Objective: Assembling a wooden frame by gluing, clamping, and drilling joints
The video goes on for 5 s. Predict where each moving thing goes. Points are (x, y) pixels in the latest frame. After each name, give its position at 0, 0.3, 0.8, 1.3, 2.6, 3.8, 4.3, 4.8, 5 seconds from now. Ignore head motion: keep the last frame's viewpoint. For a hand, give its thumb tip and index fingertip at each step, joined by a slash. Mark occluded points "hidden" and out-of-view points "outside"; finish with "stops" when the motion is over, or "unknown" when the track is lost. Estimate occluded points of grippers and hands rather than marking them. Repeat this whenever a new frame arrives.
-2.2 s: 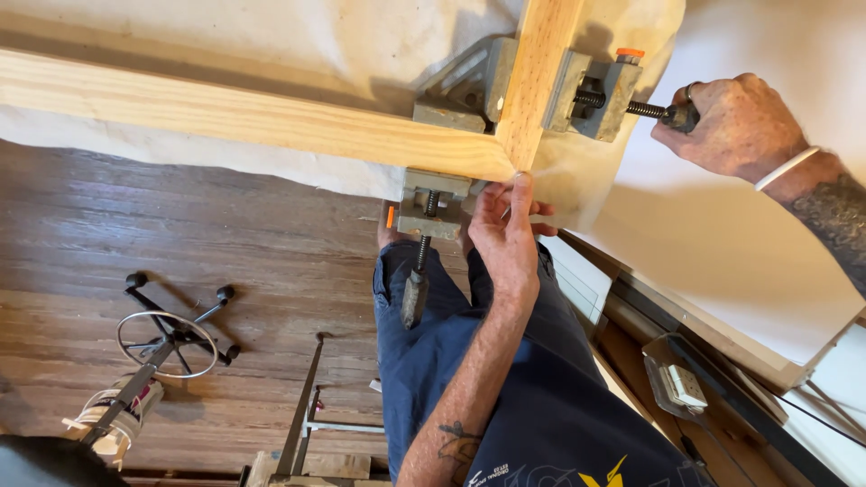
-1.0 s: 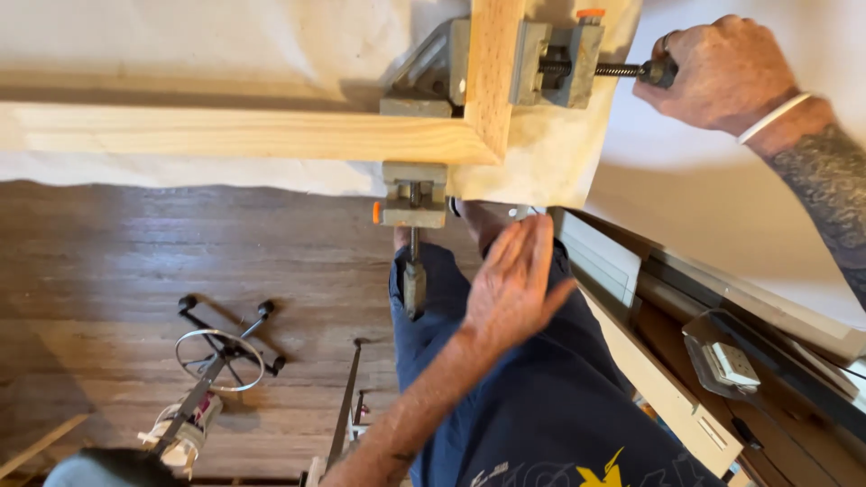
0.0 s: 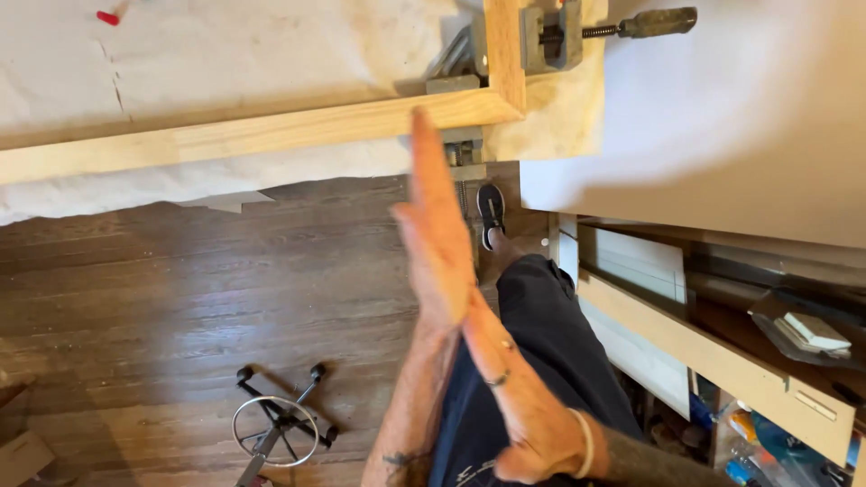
left hand: (395, 224)/(408, 134) (432, 322)/(438, 262) (479, 280)/(461, 298) (508, 135)/(536, 99) (562, 210)/(580, 182) (491, 263)/(488, 261) stops
right hand: (510, 474)/(465, 308) (397, 341)/(368, 256) (550, 254)/(553, 247) (574, 264)/(571, 282) (616, 224)/(562, 242) (514, 199)/(531, 188) (496, 148)/(538, 137) (538, 135)/(554, 120) (510, 163)/(539, 133)

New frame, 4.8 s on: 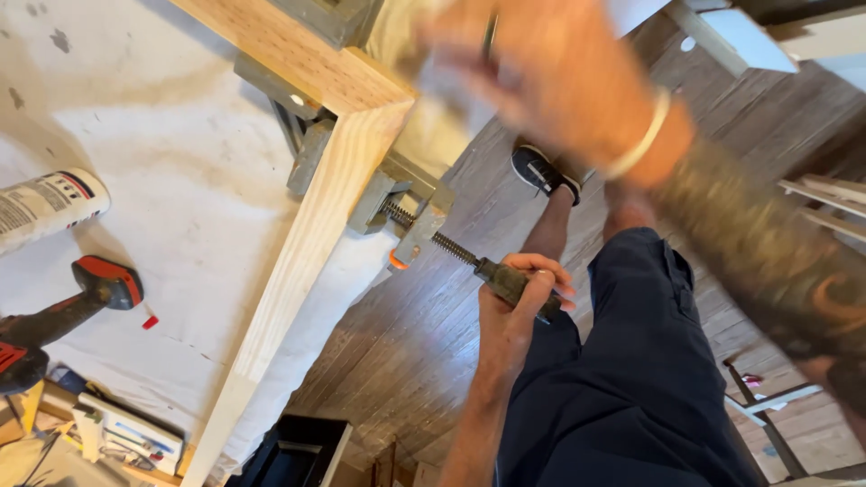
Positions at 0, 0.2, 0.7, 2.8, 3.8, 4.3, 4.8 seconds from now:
left hand: (547, 271)/(556, 273) (549, 271)/(554, 267) (552, 265)/(556, 253) outside (391, 459)/(362, 435) outside/(352, 470) (313, 468)/(306, 390)
right hand: (429, 86)/(413, 57) (444, 147)/(420, 91) (440, 171)/(425, 103) outside outside outside/(393, 479) outside/(366, 467)

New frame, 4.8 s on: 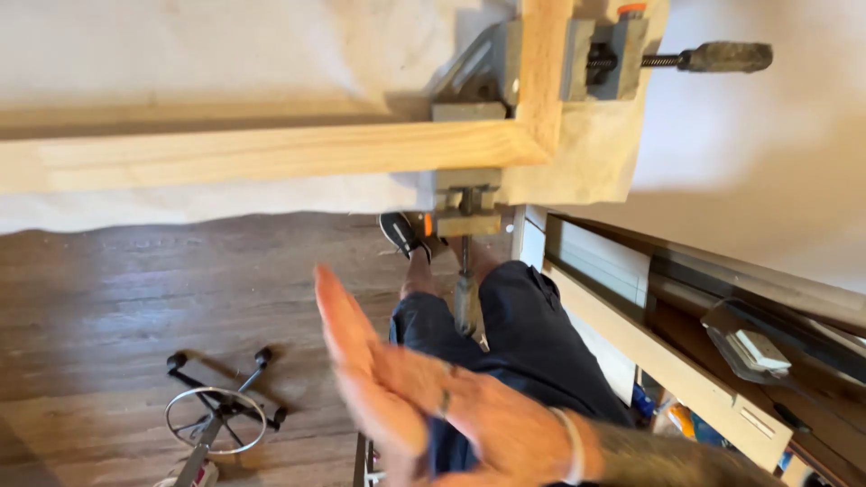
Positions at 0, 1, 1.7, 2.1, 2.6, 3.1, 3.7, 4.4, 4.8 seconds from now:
left hand: (334, 347)/(322, 271) (409, 177)/(394, 117) (428, 175)/(418, 105) (490, 231)/(475, 226) (482, 289)/(480, 285) (476, 283)/(488, 286) (481, 297)/(496, 306) (500, 306)/(474, 318) (499, 295)/(481, 317)
right hand: (434, 485)/(377, 370) (557, 157)/(551, 142) (564, 160)/(554, 154) (556, 158)/(545, 147) (574, 151)/(550, 147) (563, 158)/(547, 149) (563, 161)/(553, 140) stops

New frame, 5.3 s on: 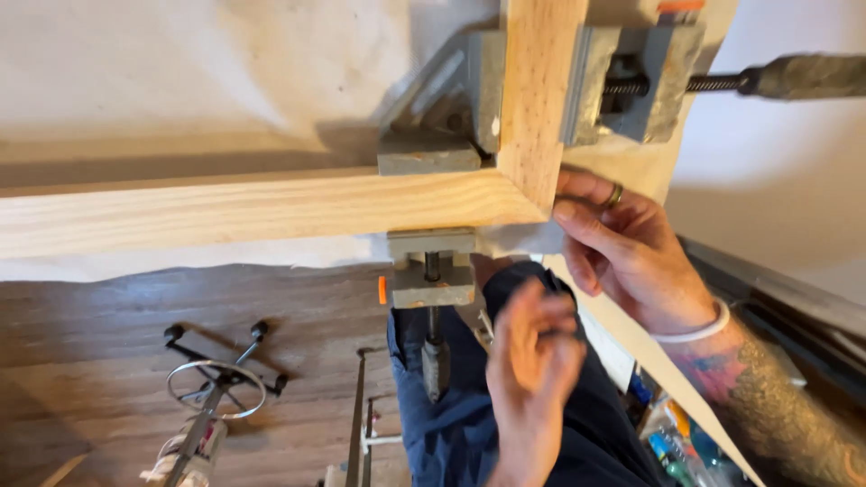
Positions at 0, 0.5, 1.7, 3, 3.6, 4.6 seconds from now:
dark corner clamp screw handle: (809, 77) (809, 77) (764, 86) (823, 115) (823, 115) hidden
left hand: (559, 346)/(527, 289) (533, 222)/(540, 236) (529, 222)/(531, 237) (578, 336)/(591, 316) (382, 436)/(448, 483) outside
right hand: (560, 214)/(542, 184) (711, 136)/(756, 56) (718, 97)/(753, 91) (540, 246)/(490, 211) (573, 486)/(535, 451) outside

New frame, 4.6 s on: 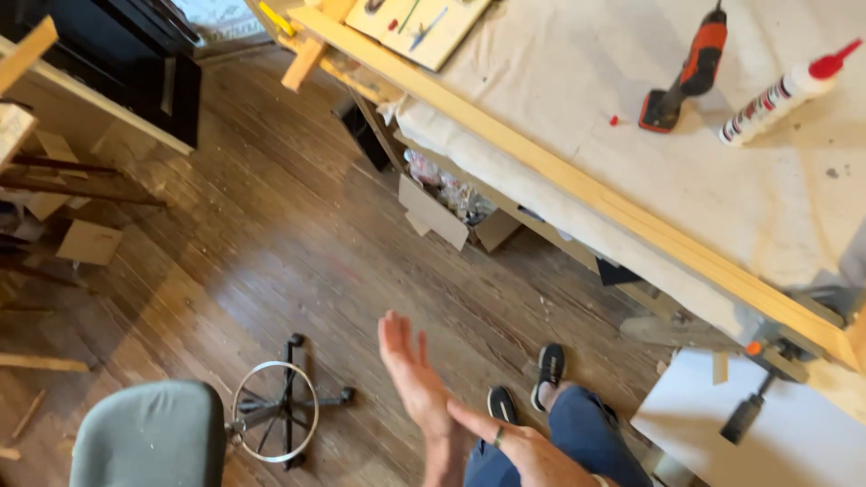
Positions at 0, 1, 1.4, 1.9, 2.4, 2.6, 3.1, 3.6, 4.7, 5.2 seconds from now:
orange and black cordless drill: (691, 70) (691, 70) (691, 70) (691, 70) (691, 70) (691, 70) (691, 70) (691, 70) (691, 70) (738, 112)
bunch of screws and a metal bit: hidden outside outside outside outside (495, 14) (555, 56) (551, 81) (518, 95) (518, 95)
single dark screw: hidden hidden hidden hidden hidden hidden hidden (537, 98) (525, 142) (602, 125)
left hand: (401, 353)/(385, 321) (378, 24)/(386, 31) outside outside outside (480, 11)/(484, 13) (536, 73)/(538, 70) (531, 100)/(535, 99) (520, 147)/(521, 147) (596, 137)/(609, 129)
right hand: (471, 465)/(444, 408) (563, 46)/(548, 77) (531, 43)/(543, 25) (529, 43)/(541, 26) (530, 47)/(542, 29) outside (549, 44)/(556, 38) (545, 79)/(551, 71) (649, 116)/(669, 124) (718, 104)/(725, 98)

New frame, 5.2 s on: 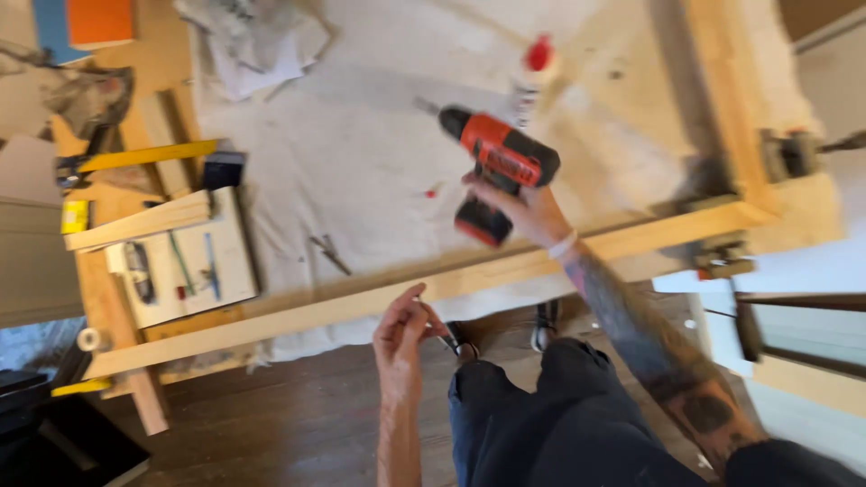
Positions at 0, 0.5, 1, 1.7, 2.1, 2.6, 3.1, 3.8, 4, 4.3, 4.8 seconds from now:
orange and black cordless drill: (501, 165) (811, 439) outside outside outside outside outside outside outside stops
single dark screw: (418, 299) (704, 356) outside outside outside (850, 240) (809, 209) (756, 234) stops
left hand: (425, 315)/(428, 295) (702, 360)/(719, 345) (843, 470)/(862, 475) outside outside (825, 231)/(834, 218) (797, 211)/(805, 203) (749, 245)/(719, 186) (757, 235)/(713, 187) stops
right hand: (482, 190)/(480, 173) (809, 452)/(796, 427) outside outside outside outside outside/(855, 230) outside/(853, 243) stops

